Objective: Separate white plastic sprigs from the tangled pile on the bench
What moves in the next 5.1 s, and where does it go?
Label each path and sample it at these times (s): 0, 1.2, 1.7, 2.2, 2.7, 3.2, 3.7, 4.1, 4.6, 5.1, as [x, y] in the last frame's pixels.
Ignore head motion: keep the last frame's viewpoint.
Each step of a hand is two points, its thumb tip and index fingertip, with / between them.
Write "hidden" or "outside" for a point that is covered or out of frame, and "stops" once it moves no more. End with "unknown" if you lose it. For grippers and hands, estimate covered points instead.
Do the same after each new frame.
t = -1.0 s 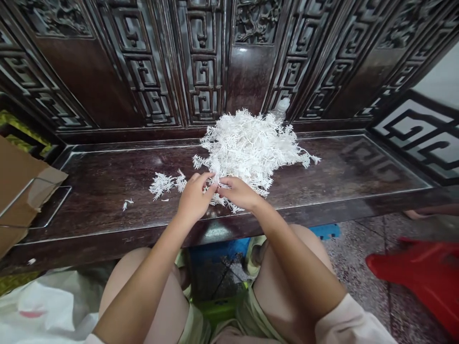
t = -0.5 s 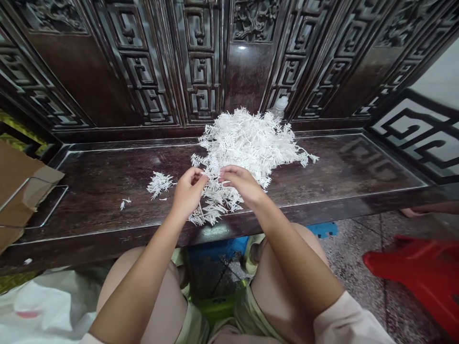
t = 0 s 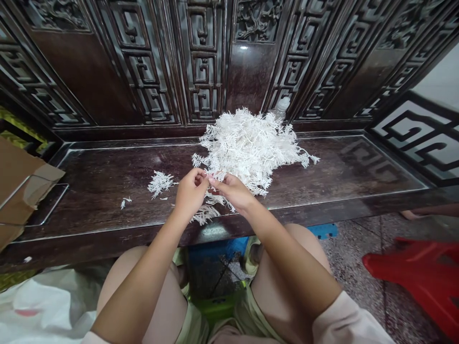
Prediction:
white plastic branch with sprigs: [210, 202] [219, 202] [213, 208] [205, 206] [202, 200] [205, 202] [220, 209] [224, 207] [220, 198] [221, 200]
left hand: [210, 176]/[208, 178] [173, 159]/[171, 159] [215, 177]/[214, 182] [209, 180]/[205, 185] [171, 174]/[170, 175] [196, 170]/[198, 163] [221, 192]/[219, 186] [217, 182]/[214, 179] [190, 168]/[191, 173] [210, 185]/[213, 178]
right hand: [209, 179]/[209, 178] [222, 173]/[225, 177] [213, 175]/[218, 184] [211, 183]/[213, 191] [215, 177]/[221, 185] [211, 184]/[214, 185] [218, 186]/[222, 185] [217, 180]/[216, 186] [229, 177]/[227, 180] [217, 179]/[218, 181]

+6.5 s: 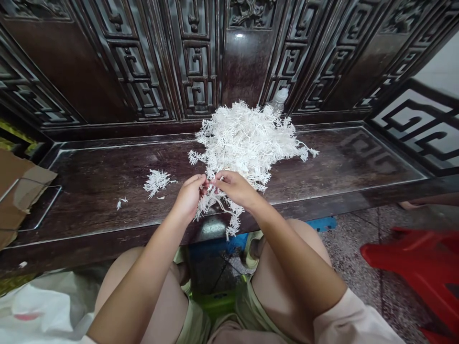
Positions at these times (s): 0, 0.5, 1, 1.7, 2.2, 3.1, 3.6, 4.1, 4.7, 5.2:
white plastic branch with sprigs: [221, 202] [219, 198] [214, 190] [212, 204] [219, 201] [216, 196] [218, 193] [227, 186] [222, 194] [218, 195]
left hand: [208, 175]/[208, 181] [213, 174]/[213, 179] [205, 174]/[206, 182] [193, 174]/[192, 176] [208, 166]/[211, 180] [152, 163]/[152, 168] [153, 165]/[160, 166] [233, 192]/[229, 186] [210, 172]/[207, 163] [212, 179]/[212, 182]
right hand: [209, 181]/[214, 185] [215, 176]/[214, 184] [212, 178]/[215, 188] [212, 180]/[211, 187] [215, 178]/[215, 183] [225, 171]/[224, 177] [229, 166]/[228, 171] [232, 158]/[231, 162] [215, 171]/[214, 174] [212, 178]/[213, 177]

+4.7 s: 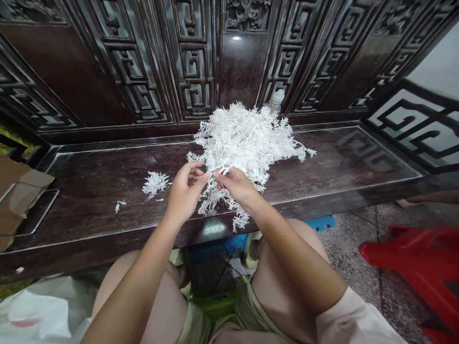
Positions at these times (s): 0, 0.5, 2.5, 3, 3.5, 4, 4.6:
left hand: [208, 174]/[205, 165] [210, 180]/[210, 184] unknown

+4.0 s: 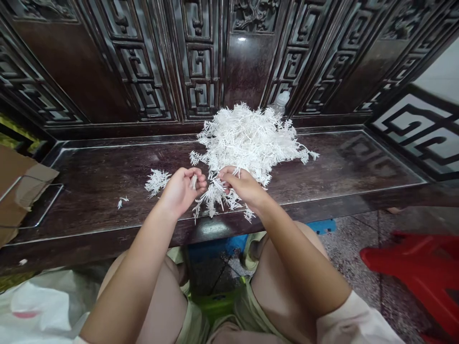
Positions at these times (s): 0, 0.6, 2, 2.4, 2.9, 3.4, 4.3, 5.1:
small bunch of white plastic sprig tips: [194, 182] hidden [179, 170] [193, 181] [203, 183] hidden hidden hidden
left hand: [195, 171]/[198, 174] [219, 180]/[217, 186] [187, 166]/[183, 173] [193, 163]/[199, 177] [219, 181]/[214, 190] [217, 180]/[216, 189] [223, 179]/[218, 192] [217, 184]/[216, 190]
right hand: [220, 174]/[219, 178] [221, 172]/[220, 175] [228, 172]/[228, 177] [218, 175]/[220, 178] [219, 175]/[222, 180] [217, 189]/[217, 187] [226, 183]/[225, 191] [221, 185]/[220, 192]

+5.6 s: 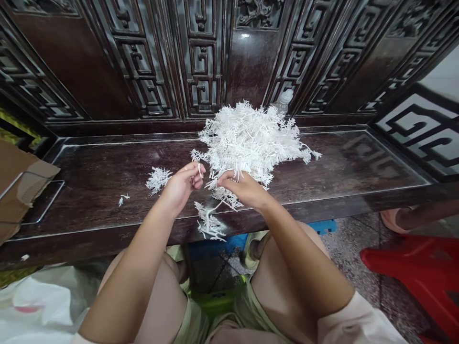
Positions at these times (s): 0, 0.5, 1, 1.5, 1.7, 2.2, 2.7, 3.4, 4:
white plastic branch with sprigs: [219, 204] [218, 200] [220, 198] [224, 196] [226, 195] [221, 197] stops
small bunch of white plastic sprig tips: [199, 172] [203, 188] [204, 186] [192, 179] [153, 171] hidden hidden hidden hidden
left hand: [200, 169]/[203, 172] [210, 171]/[211, 180] [212, 172]/[213, 178] [188, 169]/[191, 168] [149, 161]/[153, 161] [189, 161]/[193, 158] [219, 178]/[219, 180] [220, 181]/[219, 178] [213, 180]/[217, 180]
right hand: [219, 182]/[218, 188] [221, 182]/[218, 186] [221, 180]/[218, 185] [224, 174]/[223, 177] [226, 173]/[226, 178] [223, 178]/[221, 182] [222, 180]/[219, 186] [224, 178]/[220, 183] [217, 183]/[214, 187]

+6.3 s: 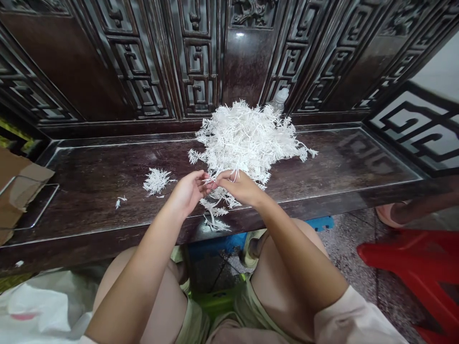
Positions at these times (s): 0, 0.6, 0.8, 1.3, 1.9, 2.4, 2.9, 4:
white plastic branch with sprigs: [218, 202] [224, 195] [221, 196] [220, 200] [223, 197] [221, 187] [222, 184] [213, 184]
left hand: [203, 172]/[208, 175] [208, 174]/[211, 171] [208, 171]/[212, 172] [220, 175]/[219, 190] [197, 173]/[203, 172] [233, 191]/[225, 193] [213, 178]/[213, 185] [217, 176]/[213, 184]
right hand: [219, 182]/[213, 190] [231, 171]/[228, 180] [225, 176]/[225, 186] [219, 182]/[223, 192] [227, 165]/[222, 171] [232, 161]/[232, 153] [241, 162]/[253, 154] [216, 177]/[218, 187]

